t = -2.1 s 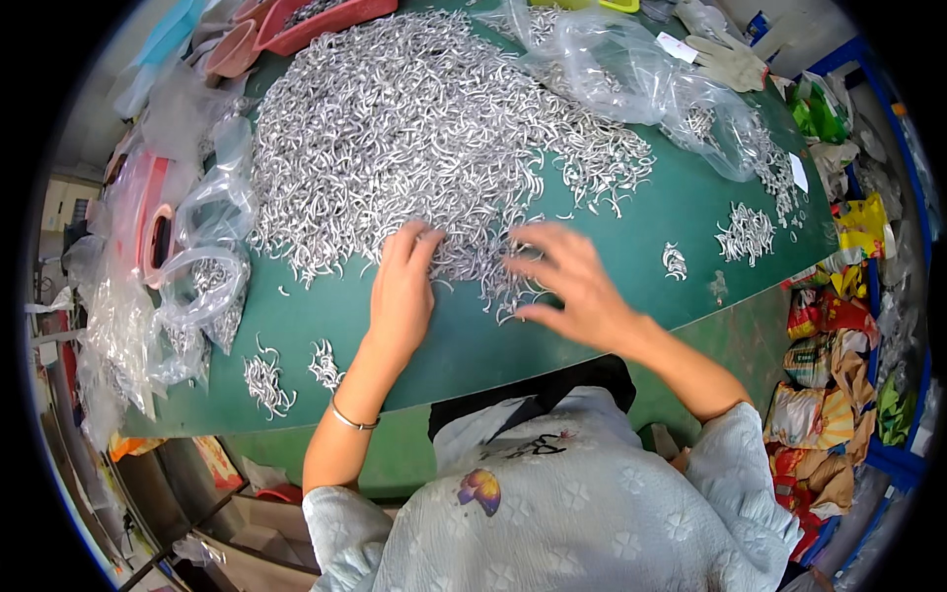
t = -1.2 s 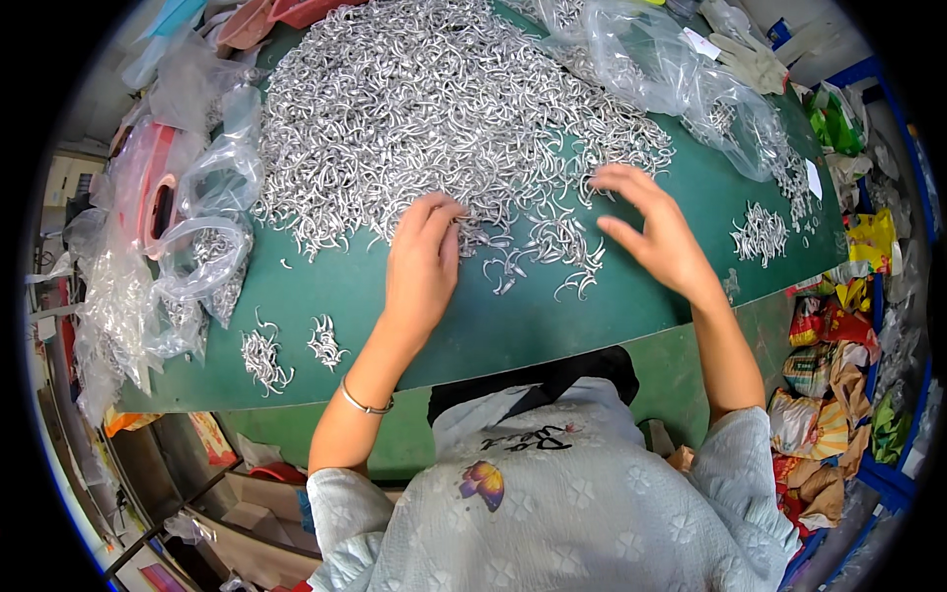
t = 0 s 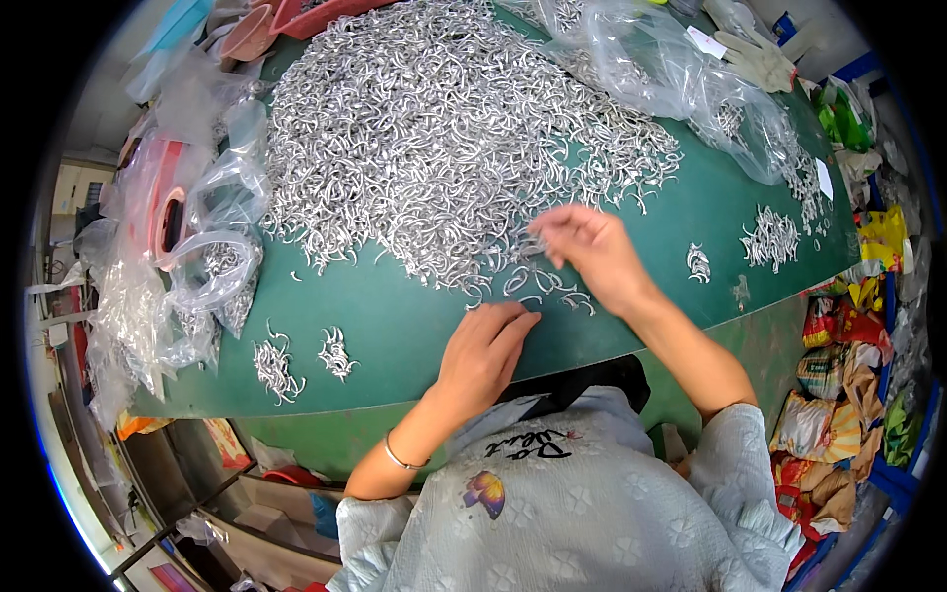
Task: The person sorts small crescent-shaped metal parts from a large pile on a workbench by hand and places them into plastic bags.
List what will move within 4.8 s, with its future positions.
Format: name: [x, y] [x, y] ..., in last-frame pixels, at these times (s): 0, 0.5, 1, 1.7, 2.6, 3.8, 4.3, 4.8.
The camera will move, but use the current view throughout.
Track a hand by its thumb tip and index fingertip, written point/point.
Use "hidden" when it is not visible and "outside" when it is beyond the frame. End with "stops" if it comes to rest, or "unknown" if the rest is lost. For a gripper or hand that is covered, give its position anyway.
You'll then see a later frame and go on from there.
left hand: [519, 338]/[534, 313] [510, 300]/[521, 284] [486, 295]/[481, 259] [464, 285]/[465, 257] [490, 365]/[495, 350] [526, 358]/[534, 341] [541, 358]/[549, 342] [543, 362]/[550, 347]
right hand: [543, 241]/[529, 225] [552, 273]/[538, 236] [566, 260]/[568, 228] [541, 306]/[538, 297] [537, 296]/[540, 280] [607, 229]/[615, 221] [573, 255]/[574, 222] [556, 286]/[564, 269]

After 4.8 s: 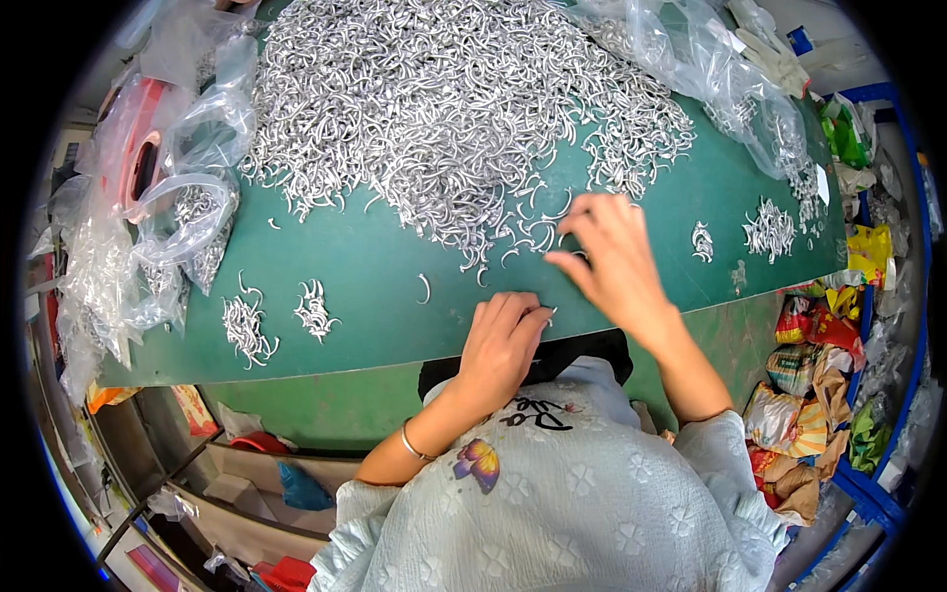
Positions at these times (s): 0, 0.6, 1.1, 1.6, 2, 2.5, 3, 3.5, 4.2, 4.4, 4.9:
left hand: [539, 328]/[548, 312] [530, 338]/[538, 318] [533, 335]/[546, 315] [524, 338]/[535, 318] [522, 338]/[534, 321] [522, 328]/[528, 301] [526, 340]/[537, 316] [520, 336]/[532, 319] [514, 337]/[523, 318] [521, 328]/[529, 301] [523, 330]/[529, 310]
right hand: [560, 248]/[571, 231] [564, 306]/[559, 295] [578, 259]/[577, 245] [575, 257]/[571, 241] [559, 224]/[564, 217] [537, 284]/[540, 275] [488, 277]/[475, 249] [536, 216]/[533, 188] [530, 308]/[523, 295] [486, 214]/[469, 187] [566, 218]/[565, 202]

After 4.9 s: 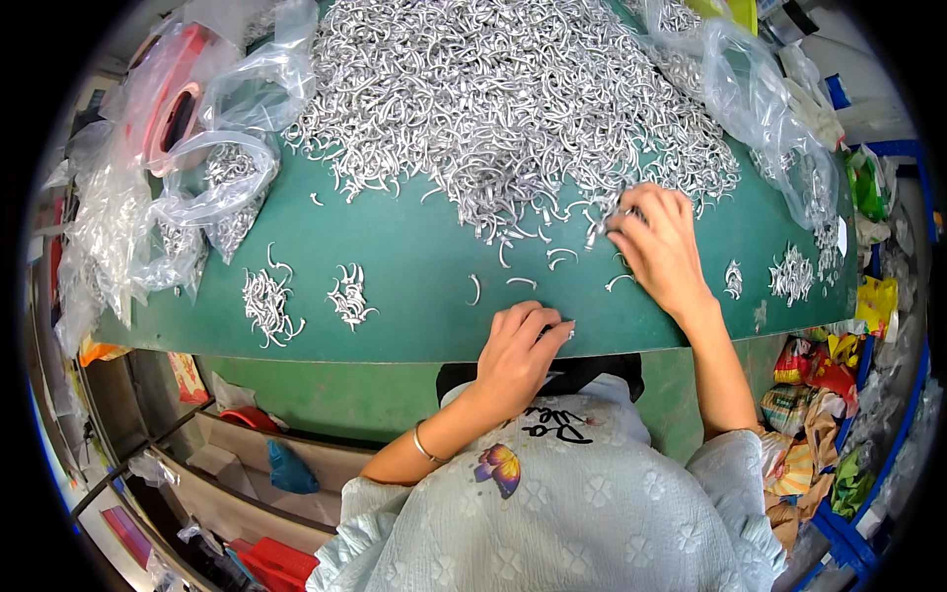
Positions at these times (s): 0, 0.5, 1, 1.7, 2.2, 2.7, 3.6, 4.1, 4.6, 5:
left hand: [559, 341]/[570, 323] [569, 341]/[576, 326] [570, 343]/[579, 311] [567, 340]/[586, 312] [512, 278]/[525, 243] [529, 237]/[532, 207] [533, 249]/[539, 226] [548, 264]/[554, 253] [582, 296]/[578, 263] [565, 290]/[572, 263]
right hand: [616, 239]/[619, 224] [586, 252]/[587, 234] [588, 308]/[589, 297] [589, 234]/[599, 195] [574, 237]/[585, 217] [609, 277]/[614, 259] [585, 271]/[593, 265] [610, 270]/[619, 267] [612, 286]/[614, 270] [584, 292]/[587, 280]

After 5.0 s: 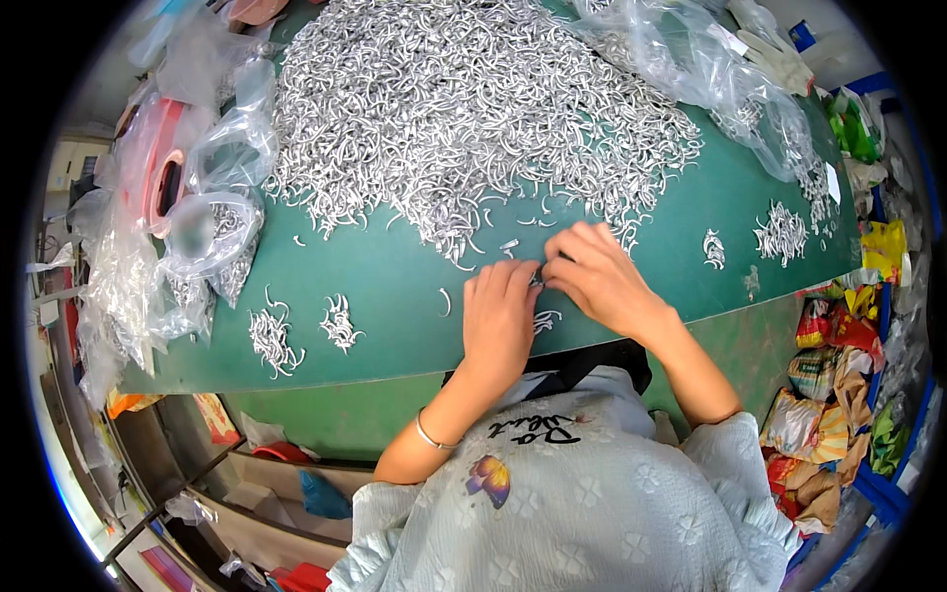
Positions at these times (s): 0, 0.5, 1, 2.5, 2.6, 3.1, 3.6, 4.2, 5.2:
small bunch of crescent metal parts: [545, 321] [545, 321] [545, 321] [545, 321] [545, 321] [545, 321] [545, 321] hidden [761, 223]
small bunch of crescent metal parts: hidden hidden [459, 304] hidden [395, 315] stops
left hand: [536, 289]/[536, 263] [533, 295]/[536, 267] [470, 315]/[459, 293] [455, 300]/[447, 274] [459, 283]/[459, 253] [481, 305]/[482, 287] [478, 313]/[473, 301] [464, 311]/[461, 298] [464, 311]/[462, 298]
right hand: [556, 288]/[555, 277] [578, 286]/[580, 266] [495, 300]/[493, 290] [519, 234]/[501, 211] [514, 221]/[499, 198] [496, 235]/[481, 216] [548, 266]/[547, 242] [609, 308]/[621, 297] [739, 218]/[757, 208]

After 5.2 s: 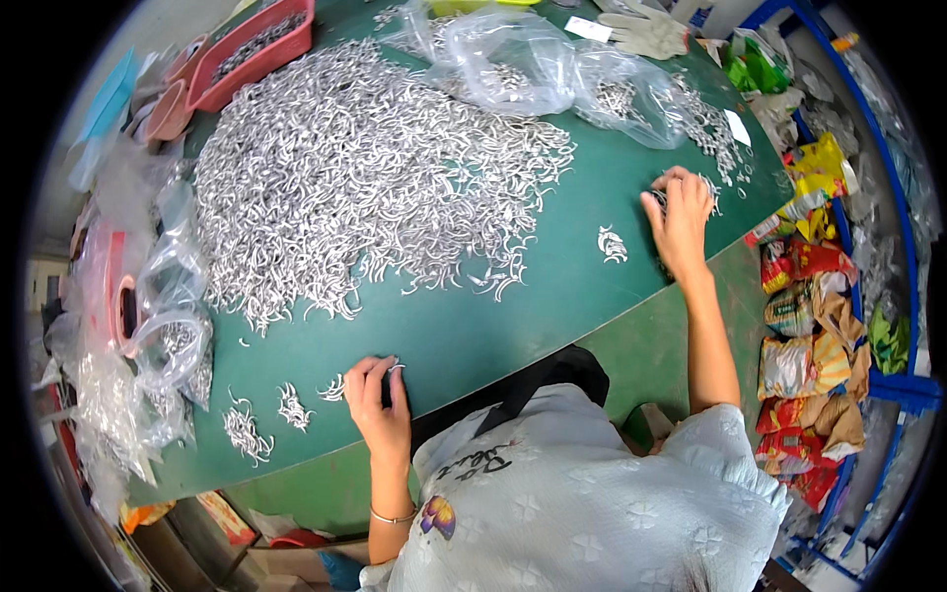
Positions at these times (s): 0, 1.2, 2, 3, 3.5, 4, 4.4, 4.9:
left hand: [395, 372]/[389, 362] [413, 366]/[407, 351] [409, 373]/[398, 357] [424, 371]/[408, 354] [423, 380]/[406, 357] [434, 382]/[421, 363] stops
right hand: [637, 202]/[652, 186] [445, 305]/[427, 273] [449, 329]/[446, 319] [431, 335]/[426, 326] [429, 355]/[427, 349] [434, 313]/[431, 307] [423, 321]/[424, 315] [437, 338]/[431, 330]

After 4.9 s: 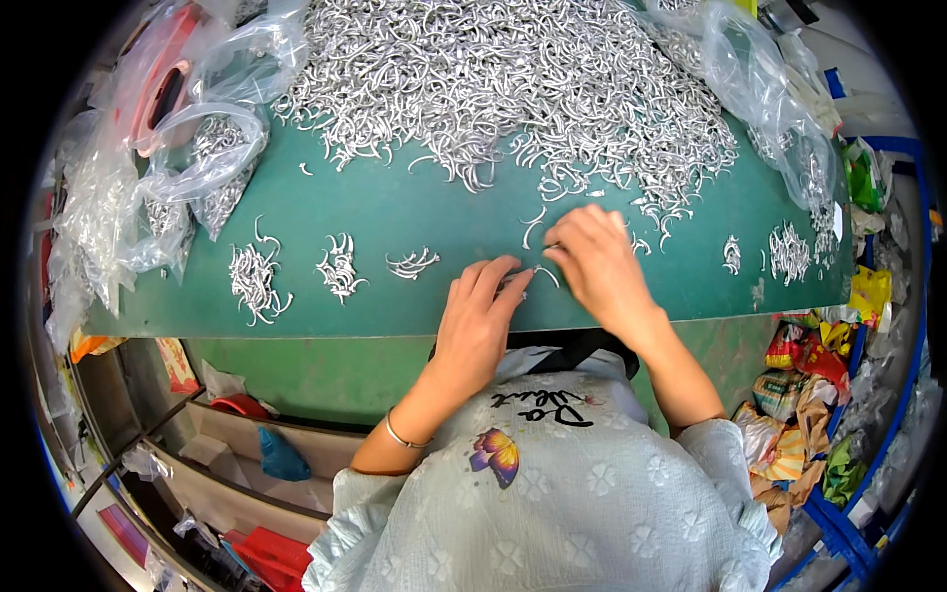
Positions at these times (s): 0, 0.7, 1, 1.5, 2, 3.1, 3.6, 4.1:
left hand: [511, 301]/[525, 272] [514, 301]/[518, 271] [514, 302]/[525, 272] [507, 312]/[502, 261] [489, 284]/[504, 256] [360, 265]/[365, 240] [521, 302]/[530, 277] [493, 325]/[495, 299]
right hand: [549, 257]/[550, 245] [530, 277]/[530, 265] [605, 273]/[612, 263] [536, 277]/[539, 267] [546, 278]/[543, 264] [563, 285]/[563, 270] [562, 250]/[563, 241] [516, 310]/[508, 267]

